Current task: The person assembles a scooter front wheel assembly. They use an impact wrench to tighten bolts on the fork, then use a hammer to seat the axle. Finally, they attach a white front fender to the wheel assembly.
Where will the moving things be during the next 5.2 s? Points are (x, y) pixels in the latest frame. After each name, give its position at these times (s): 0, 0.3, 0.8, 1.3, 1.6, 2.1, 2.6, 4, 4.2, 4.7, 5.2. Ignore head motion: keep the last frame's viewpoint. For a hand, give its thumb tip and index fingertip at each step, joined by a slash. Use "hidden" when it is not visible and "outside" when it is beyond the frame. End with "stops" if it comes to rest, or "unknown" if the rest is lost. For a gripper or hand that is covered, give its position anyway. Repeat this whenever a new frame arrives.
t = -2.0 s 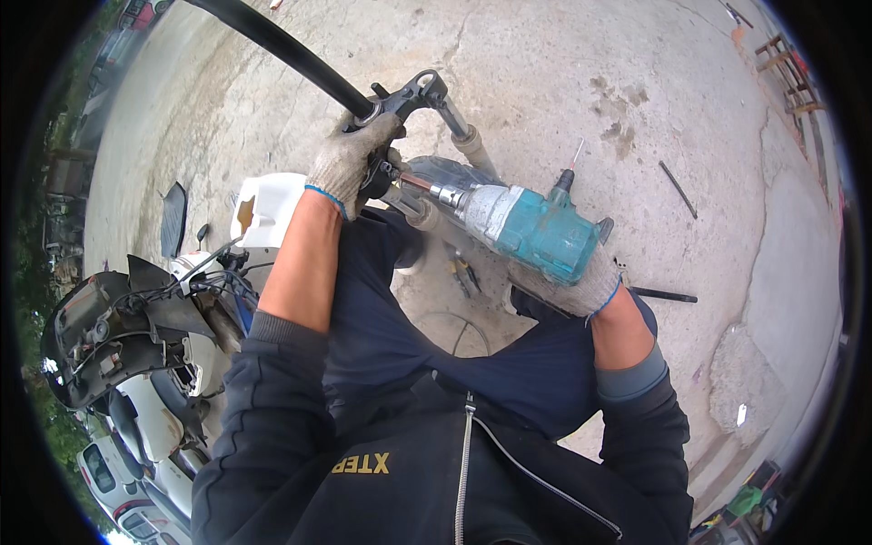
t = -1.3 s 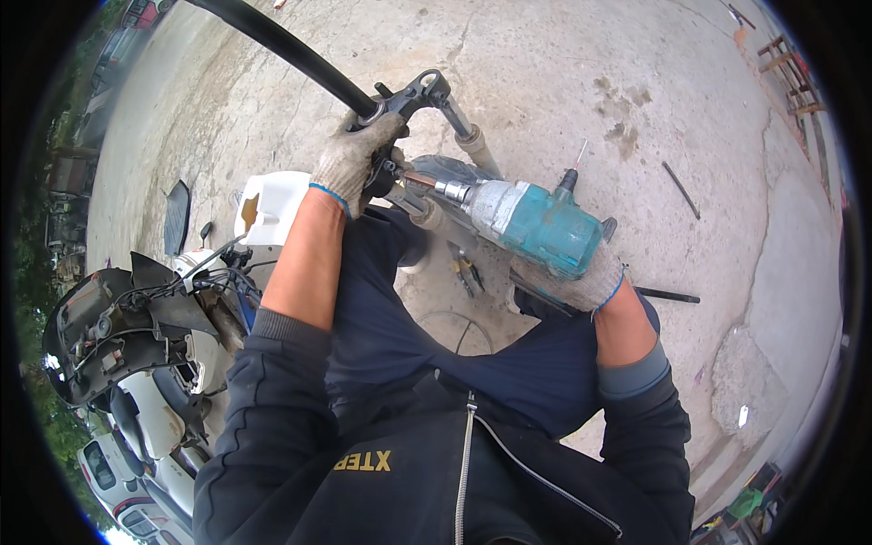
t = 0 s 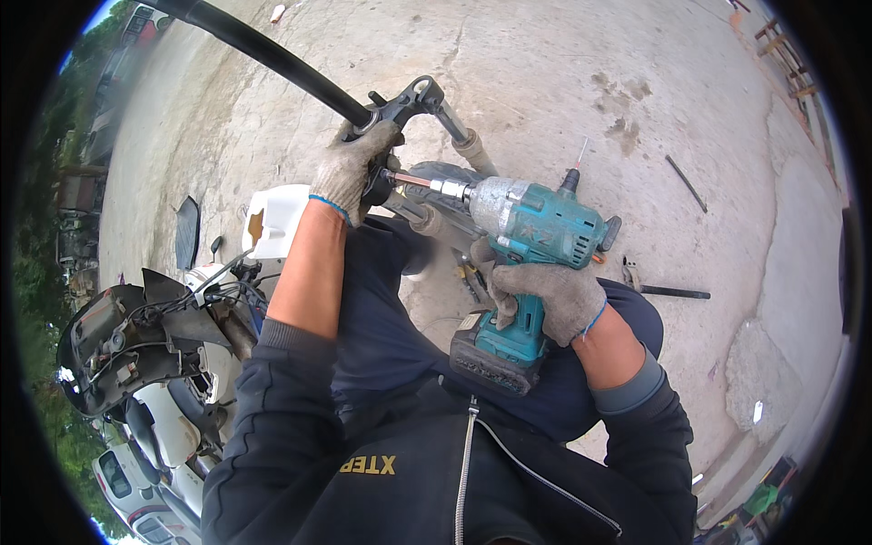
teal cordless impact wrench: (537, 234) (533, 236) (528, 239) (530, 239) (555, 235) (591, 194) (590, 190) (592, 174) (592, 177) (618, 173) (590, 183)
scooter front fork with wheel: (390, 120) (389, 121) (389, 124) (389, 122) (390, 121) (394, 123) (402, 122) (407, 123) (407, 120) (396, 122) (399, 118)
left hand: (393, 126)/(384, 121) (391, 125)/(388, 123) (391, 129)/(385, 125) (395, 128)/(389, 123) (396, 128)/(389, 123) (399, 133)/(391, 126) (406, 135)/(395, 126) (411, 139)/(399, 125) (411, 137)/(399, 124) (400, 136)/(391, 127) (397, 131)/(390, 124)
right hand: (497, 278)/(484, 251) (498, 274)/(483, 237) (514, 277)/(504, 236) (522, 273)/(510, 243) (549, 266)/(538, 242) (553, 229)/(557, 195) (553, 226)/(546, 192) (564, 215)/(554, 178) (559, 218)/(548, 179) (585, 209)/(578, 174) (556, 224)/(549, 189)

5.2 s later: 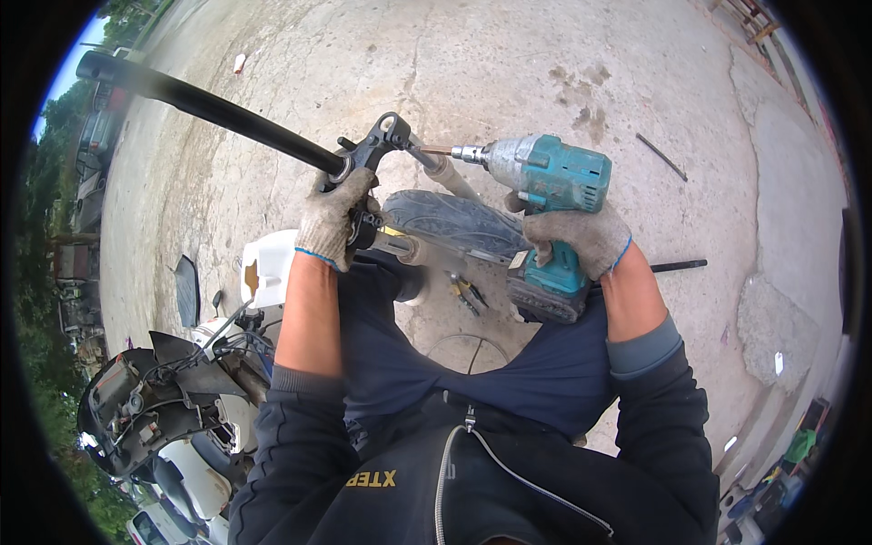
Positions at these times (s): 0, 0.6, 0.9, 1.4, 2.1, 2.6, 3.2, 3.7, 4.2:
teal cordless impact wrench: (555, 183) (549, 179) (548, 177) (548, 174) (543, 171) (547, 192) (538, 188) (559, 172) (548, 172)
right hand: (529, 230)/(517, 196) (526, 223)/(515, 209) (521, 226)/(515, 202) (522, 227)/(510, 195) (526, 225)/(511, 183) (519, 238)/(509, 212) (504, 229)/(495, 205) (531, 214)/(521, 199) (520, 223)/(509, 198)

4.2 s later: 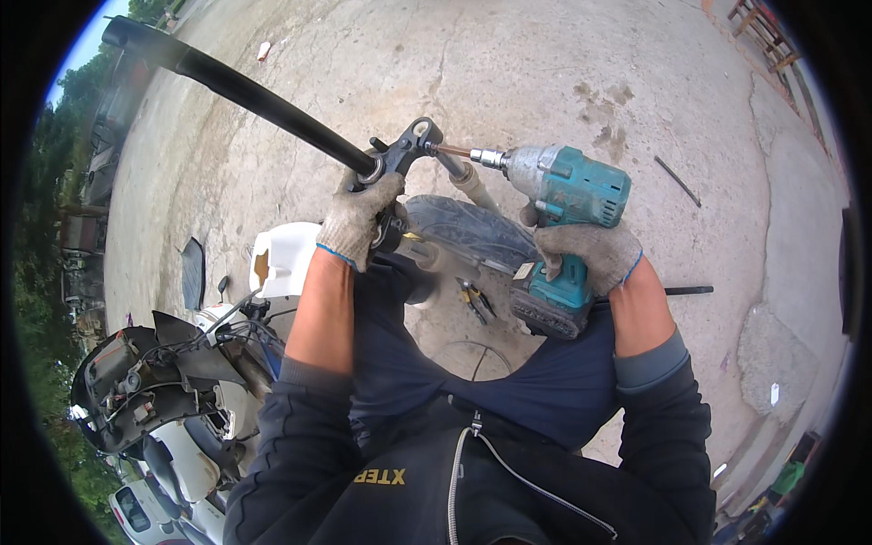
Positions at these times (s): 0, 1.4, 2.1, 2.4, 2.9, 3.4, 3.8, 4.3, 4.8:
teal cordless impact wrench: (571, 193) (570, 201) (567, 206) (568, 195) (587, 221) (545, 251) (539, 250) (541, 250) (564, 245)
right hand: (539, 242)/(530, 216) (546, 245)/(539, 224) (533, 244)/(523, 233) (540, 237)/(530, 210) (555, 264)/(548, 228) (518, 300)/(512, 264) (516, 298)/(506, 265) (515, 300)/(503, 266) (539, 288)/(528, 256)

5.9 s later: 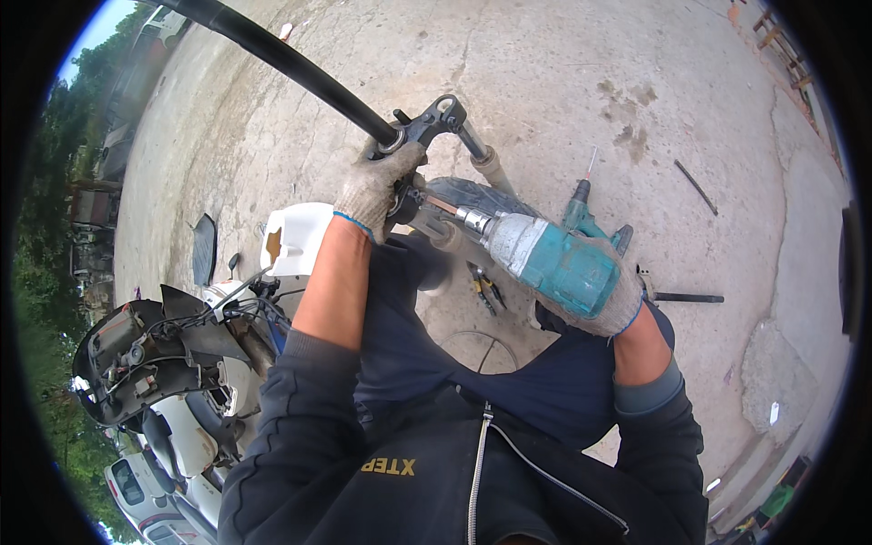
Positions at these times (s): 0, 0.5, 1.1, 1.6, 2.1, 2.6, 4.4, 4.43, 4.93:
teal cordless impact wrench: (555, 266) (570, 255) (564, 245) (555, 252) (515, 235) (673, 215) (556, 342) stops
scooter front fork with wheel: (418, 132) (418, 132) (417, 131) (418, 130) (411, 137) (381, 150) (432, 145) (430, 145) (372, 152)
left hand: (419, 146)/(412, 142) (421, 148)/(413, 138) (421, 148)/(412, 140) (420, 147)/(410, 134) (414, 142)/(409, 134) (379, 151)/(379, 139) (389, 141)/(387, 125) (387, 139)/(385, 123) (371, 152)/(361, 131)
right hand: (537, 294)/(528, 260) (545, 290)/(538, 260) (533, 296)/(524, 271) (537, 284)/(527, 248) (553, 281)/(542, 240) (651, 237)/(658, 223) (497, 226)/(510, 163) (489, 224)/(502, 161) (425, 153)/(438, 89)

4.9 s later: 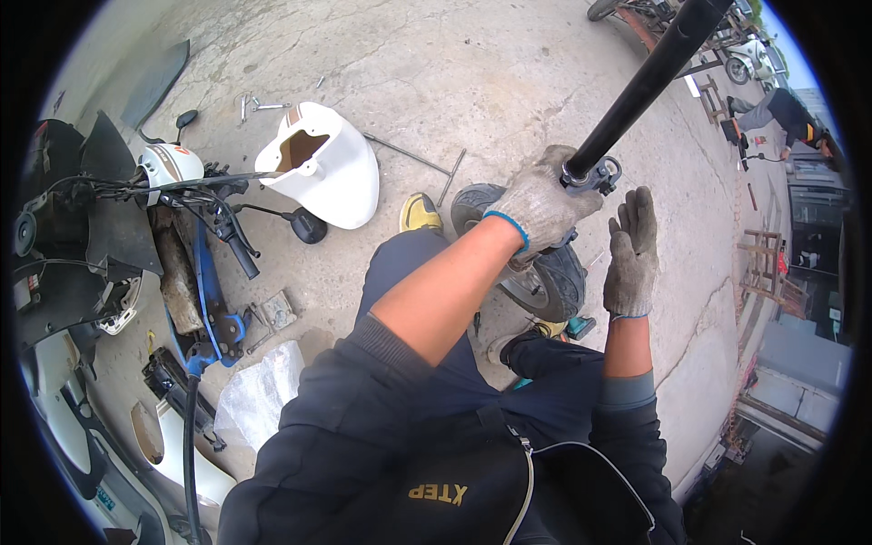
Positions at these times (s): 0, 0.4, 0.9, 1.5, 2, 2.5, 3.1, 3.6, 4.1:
scooter front fork with wheel: (575, 193) (624, 239) (649, 284) (658, 301) (655, 289) (651, 273) (649, 256) (616, 247) (597, 256)
small metal bearing ring: hidden hidden hidden (398, 182) (392, 181) (387, 180) (413, 162) (768, 64) hidden
left hand: (589, 203)/(567, 156) (618, 272)/(615, 210) (410, 199)/(404, 178) (403, 189)/(395, 180) (397, 181)/(392, 180) (389, 189)/(385, 183) (428, 168)/(425, 170) unknown
right hand: (609, 236)/(641, 194) (630, 203)/(629, 194) (669, 276)/(669, 260) (676, 304)/(672, 295) (672, 292)/(671, 288) (655, 290)/(662, 275) (644, 243)/(652, 237) (622, 208)/(619, 209) (604, 223)/(603, 218)

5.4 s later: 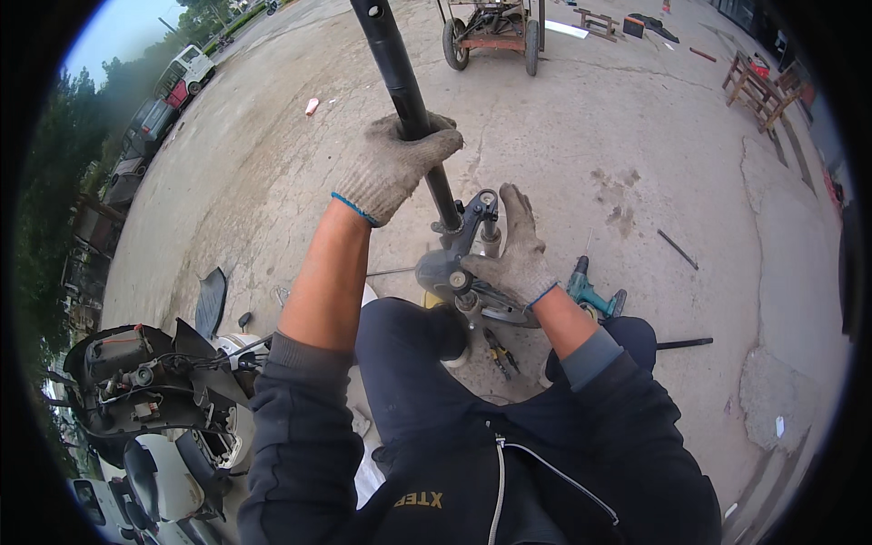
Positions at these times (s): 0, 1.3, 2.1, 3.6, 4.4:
scooter front fork with wheel: (463, 238) (451, 272) (516, 242) (419, 196) (360, 219)
white front fender: (368, 296) (368, 296) (368, 296) (317, 306) (320, 314)
left hand: (456, 138)/(452, 138) (448, 247)/(440, 245) (344, 253)/(344, 252) (315, 309)/(307, 310) (327, 313)/(325, 312)
right hand: (469, 260)/(509, 190) (464, 231)/(434, 245) (516, 201)/(502, 212) (429, 158)/(414, 164) (358, 179)/(350, 190)

